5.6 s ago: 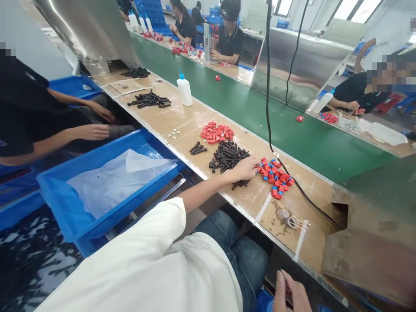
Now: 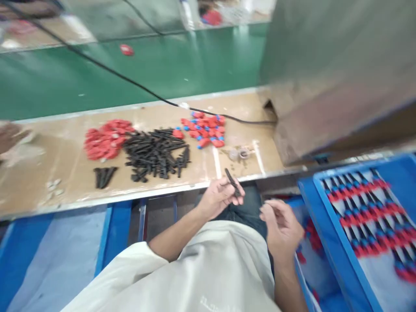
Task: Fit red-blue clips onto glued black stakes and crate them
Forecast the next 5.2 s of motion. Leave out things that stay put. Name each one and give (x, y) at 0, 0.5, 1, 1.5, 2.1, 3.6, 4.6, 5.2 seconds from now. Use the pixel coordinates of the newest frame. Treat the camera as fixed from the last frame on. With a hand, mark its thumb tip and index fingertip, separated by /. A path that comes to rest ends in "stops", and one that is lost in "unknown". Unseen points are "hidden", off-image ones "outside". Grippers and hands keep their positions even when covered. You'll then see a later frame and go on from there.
black plastic stake: (232, 182) (216, 161) (215, 159) (214, 159) (219, 156) (219, 158) (213, 160) (211, 162)
thin wooden glue swab: hidden (247, 146) (247, 145) (249, 147) (252, 141) (223, 170) (222, 175) (219, 173)
left hand: (235, 187)/(235, 187) (213, 161)/(222, 165) (213, 159)/(221, 164) (212, 159)/(221, 163) (217, 156)/(227, 161) (218, 160)/(224, 169) (211, 158)/(222, 168) (207, 160)/(221, 168)
right hand: (262, 202)/(263, 199) (246, 145)/(250, 144) (248, 143)/(247, 144) (250, 145)/(251, 148) (253, 138)/(258, 140) (230, 176)/(220, 175) (228, 183)/(218, 184) (229, 178)/(219, 174)

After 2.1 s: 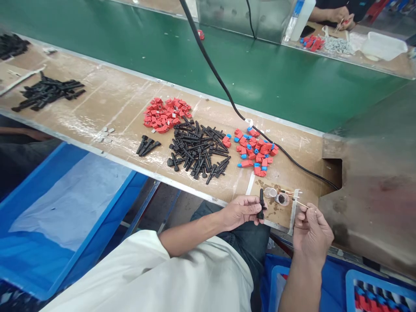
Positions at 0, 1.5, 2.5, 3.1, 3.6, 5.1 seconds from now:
black plastic stake: (261, 204) (261, 207) (255, 206) (253, 208) (253, 209) (229, 192)
thin wooden glue swab: (301, 204) (262, 227) (257, 229) (258, 230) (266, 236) hidden
left hand: (263, 208)/(265, 209) (264, 215)/(258, 217) (258, 209)/(257, 216) (255, 211)/(257, 218) (253, 212)/(256, 216) (228, 192)/(235, 195)
right hand: (308, 207)/(307, 206) (266, 238)/(258, 234) (258, 241)/(251, 242) (265, 241)/(261, 238) (271, 239)/(269, 237) (252, 173)/(248, 165)

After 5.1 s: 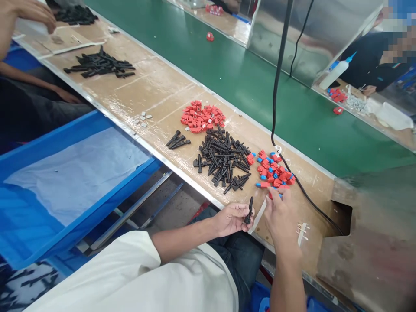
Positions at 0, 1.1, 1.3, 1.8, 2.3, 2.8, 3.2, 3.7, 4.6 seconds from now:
black plastic stake: (249, 211) (261, 221) (262, 219) (260, 216) (260, 219) (262, 221) (263, 216) (260, 230) (263, 231)
red and blue clip: hidden (268, 237) (267, 238) (263, 236) (260, 236) (260, 237) (263, 236) (262, 250) (268, 253)
left hand: (251, 212)/(252, 216) (265, 223)/(257, 227) (267, 223)/(257, 226) (264, 223)/(253, 221) (267, 226)/(253, 223) (268, 230)/(255, 227) (265, 226)/(257, 225) (255, 243)/(270, 245) (257, 236)/(272, 243)
right hand: (271, 199)/(267, 189) (271, 238)/(270, 224) (267, 240)/(269, 225) (263, 241)/(270, 223) (261, 241)/(266, 224) (259, 242)/(267, 226) (268, 243)/(261, 226) (250, 242)/(270, 237) (271, 249)/(256, 248)

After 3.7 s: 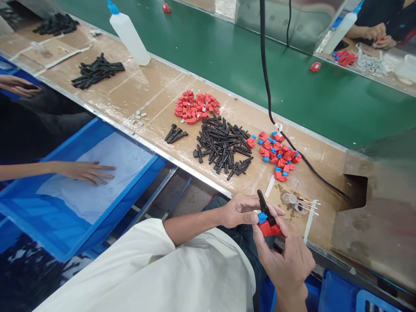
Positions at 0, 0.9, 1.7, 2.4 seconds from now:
black plastic stake: (265, 208) (269, 209) outside outside
red and blue clip: (268, 226) (276, 229) outside outside
left hand: (259, 219)/(278, 222) (262, 213)/(279, 220) (295, 308)/(311, 293) outside
right hand: (257, 221)/(275, 213) (278, 225)/(264, 226) outside outside

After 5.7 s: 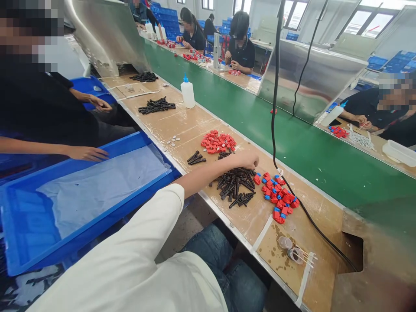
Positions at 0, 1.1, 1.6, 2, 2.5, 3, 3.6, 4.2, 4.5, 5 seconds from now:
thin wooden glue swab: hidden hidden hidden hidden (303, 266) (309, 277) (305, 264) (316, 271) (326, 281) (308, 284)
black plastic stake: hidden (271, 249) (275, 271) (269, 272) (262, 255) (262, 260) (273, 265) (282, 269) (283, 269) (283, 276)
left hand: (249, 166)/(255, 168) (274, 243)/(273, 235) (277, 257)/(281, 260) (274, 258)/(279, 266) (270, 250)/(266, 253) (271, 253)/(265, 255) (279, 267)/(279, 270) (289, 268)/(286, 277) (290, 268)/(289, 278) (289, 274)/(290, 286)

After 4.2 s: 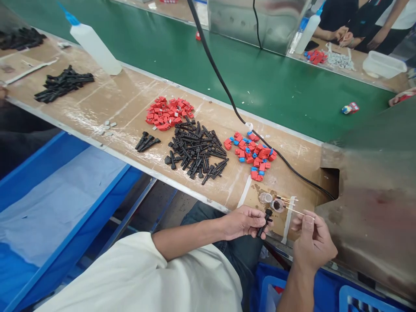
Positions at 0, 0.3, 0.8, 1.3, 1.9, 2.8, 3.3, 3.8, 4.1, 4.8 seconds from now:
thin wooden glue swab: (298, 212) (307, 218) (290, 228) (284, 229) (277, 236) (269, 244) (284, 255) (276, 246) (294, 221) hidden
black plastic stake: (264, 223) (265, 223) (265, 229) (262, 232) (257, 236) (250, 241) (251, 245) (250, 245) (242, 227) (229, 208)
left hand: (268, 222)/(270, 227) (269, 221)/(272, 227) (268, 228)/(274, 234) (268, 234)/(266, 240) (261, 238)/(264, 242) (252, 241)/(259, 246) (252, 245)/(259, 250) (252, 244)/(258, 249) (244, 228)/(248, 232) (230, 209)/(233, 209)
right hand: (304, 213)/(297, 211) (313, 219)/(308, 217) (302, 232)/(296, 228) (291, 234)/(287, 228) (287, 245)/(281, 241) (280, 257)/(273, 256) (303, 268)/(299, 264) (285, 253)/(282, 247) (299, 228)/(297, 220) (260, 176)/(262, 175)

